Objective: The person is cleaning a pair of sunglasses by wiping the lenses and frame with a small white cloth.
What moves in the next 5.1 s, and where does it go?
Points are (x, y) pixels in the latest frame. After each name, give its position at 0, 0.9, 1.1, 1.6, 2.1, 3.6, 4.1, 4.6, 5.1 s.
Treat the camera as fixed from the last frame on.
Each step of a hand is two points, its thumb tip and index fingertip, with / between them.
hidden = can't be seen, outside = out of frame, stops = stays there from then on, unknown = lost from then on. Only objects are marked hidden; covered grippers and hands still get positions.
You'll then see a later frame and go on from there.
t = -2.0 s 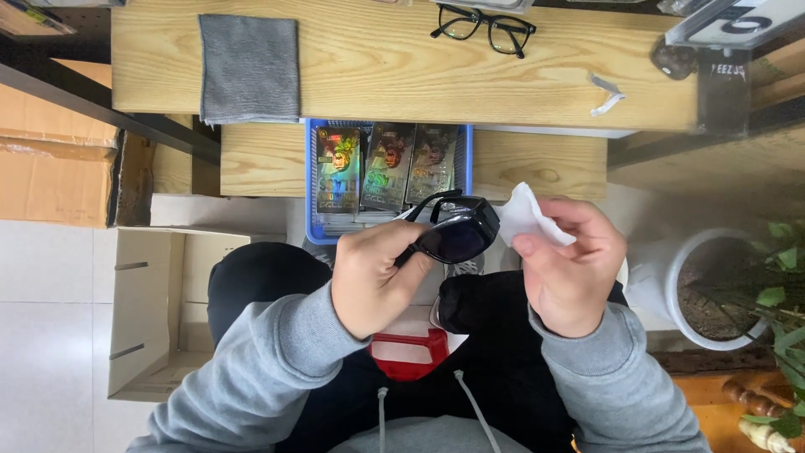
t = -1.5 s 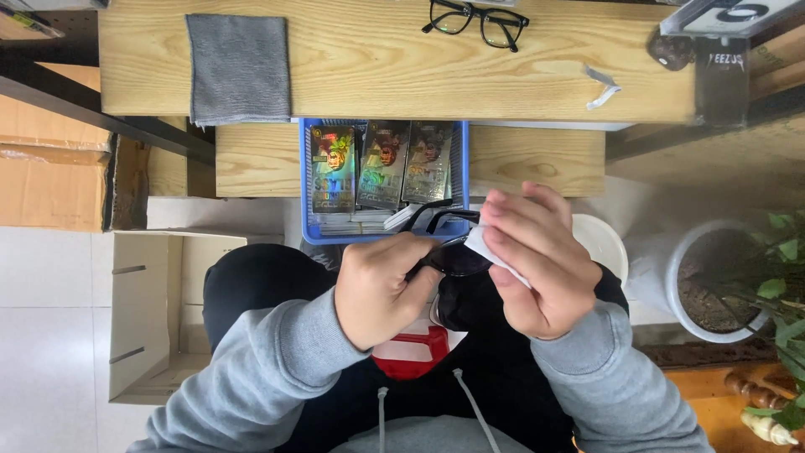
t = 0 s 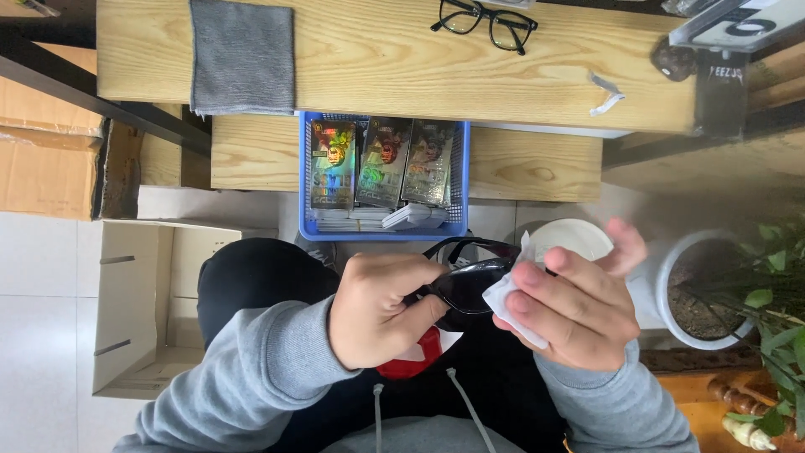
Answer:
black sunglasses: (468, 279) (473, 278) (481, 288) (489, 296) (461, 271) (469, 322) (461, 310) (444, 298) (457, 296)
small white cloth: (511, 294) (506, 308) (537, 330) (580, 261) (498, 265) (515, 263) (536, 306) (494, 330) (493, 327)
left hand: (441, 292)/(443, 299) (453, 294)/(454, 310) (457, 295)/(456, 302) (448, 287)/(479, 288) (433, 279)/(450, 280) (454, 316)/(462, 313) (447, 292)/(459, 297) (437, 275)/(448, 282) (463, 335)/(483, 279)
right hand: (500, 309)/(507, 303) (489, 306)/(503, 303) (518, 337)/(537, 333) (586, 266)/(567, 247) (514, 315)/(493, 271) (548, 269)/(513, 251) (571, 317)/(526, 302) (484, 341)/(466, 310) (483, 320)/(498, 331)

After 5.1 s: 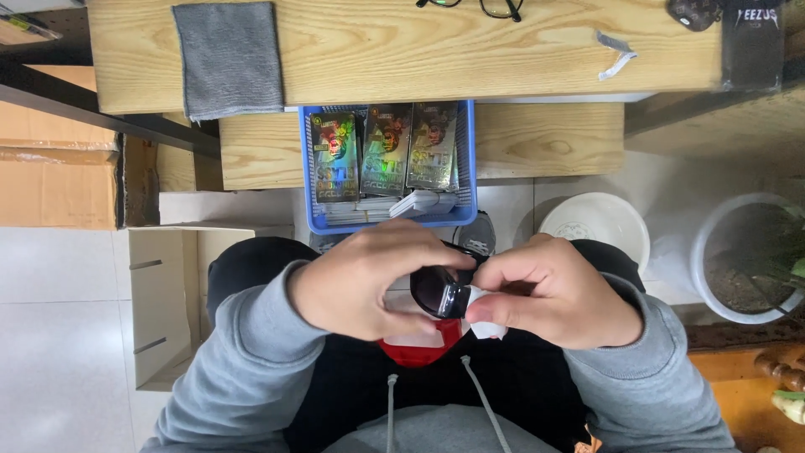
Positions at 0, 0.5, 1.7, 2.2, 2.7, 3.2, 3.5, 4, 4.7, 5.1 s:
black sunglasses: (443, 288) (433, 284) (436, 295) (421, 283) (431, 283) (432, 285) (433, 295) (434, 300) (431, 297) (428, 295)
small white cloth: (485, 317) (487, 308) (484, 315) (495, 308) (470, 291) (476, 291) (476, 297) stops
left hand: (450, 327)/(469, 268) (446, 321)/(446, 265) (465, 310)/(468, 287) (431, 303)/(424, 274) (463, 292)/(465, 266) (471, 313)/(468, 263) (476, 335)/(465, 274) (479, 335)/(470, 271) (474, 330)/(465, 269) (463, 329)/(456, 265)
right hand: (474, 311)/(492, 321) (472, 298)/(491, 310) (459, 311)/(470, 318) (477, 306)/(482, 316) (452, 289)/(449, 291) (464, 293)/(470, 299) (465, 303)/(457, 302) (474, 284)/(481, 310) (461, 281)/(481, 314) (464, 298)/(451, 305)

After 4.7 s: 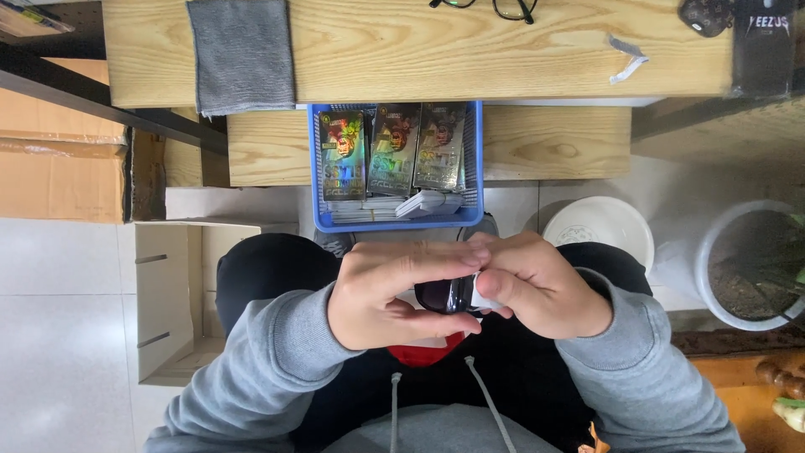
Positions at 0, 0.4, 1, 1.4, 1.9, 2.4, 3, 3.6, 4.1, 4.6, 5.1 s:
black sunglasses: (445, 294) (443, 293) (450, 301) (449, 302) (448, 290) (443, 283) (444, 279) (413, 253) (403, 236) (455, 276) (440, 272)
small white cloth: (484, 293) (484, 299) (495, 286) (476, 297) (485, 291) (474, 285) (475, 296) (472, 289) (516, 299) (467, 242) (460, 271)
left hand: (488, 328)/(480, 267) (477, 327)/(471, 263) (481, 322)/(464, 286) (479, 316)/(468, 290) (471, 329)/(477, 270) (469, 299)/(464, 278) (461, 294)/(453, 276) (415, 271)/(406, 239) (381, 250)/(365, 206) (459, 288)/(451, 254) (457, 284)/(451, 249)
right hand: (473, 280)/(491, 314) (475, 297)/(462, 303) (488, 274)/(500, 304) (465, 303)/(486, 326) (471, 302)/(480, 313) (455, 292)/(491, 293) (464, 294)/(483, 328) (458, 295)/(471, 332) (508, 287)/(471, 318) (465, 245)/(458, 219) (462, 262)/(458, 260)

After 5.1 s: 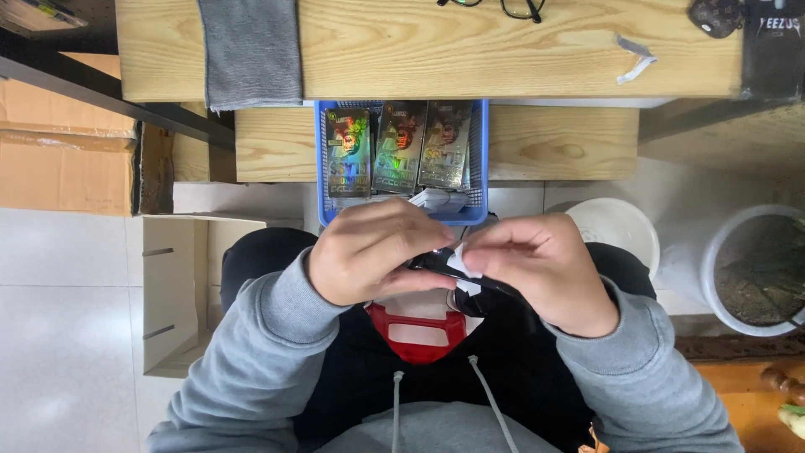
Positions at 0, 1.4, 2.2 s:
black sunglasses: (443, 267) (415, 253) (412, 282)
small white cloth: (463, 267) (464, 217) (455, 271)
left hand: (460, 279)/(454, 244) (386, 319)/(356, 267) (451, 288)/(435, 253)
right hand: (465, 257)/(461, 256) (459, 215)/(467, 205) (480, 251)/(460, 238)

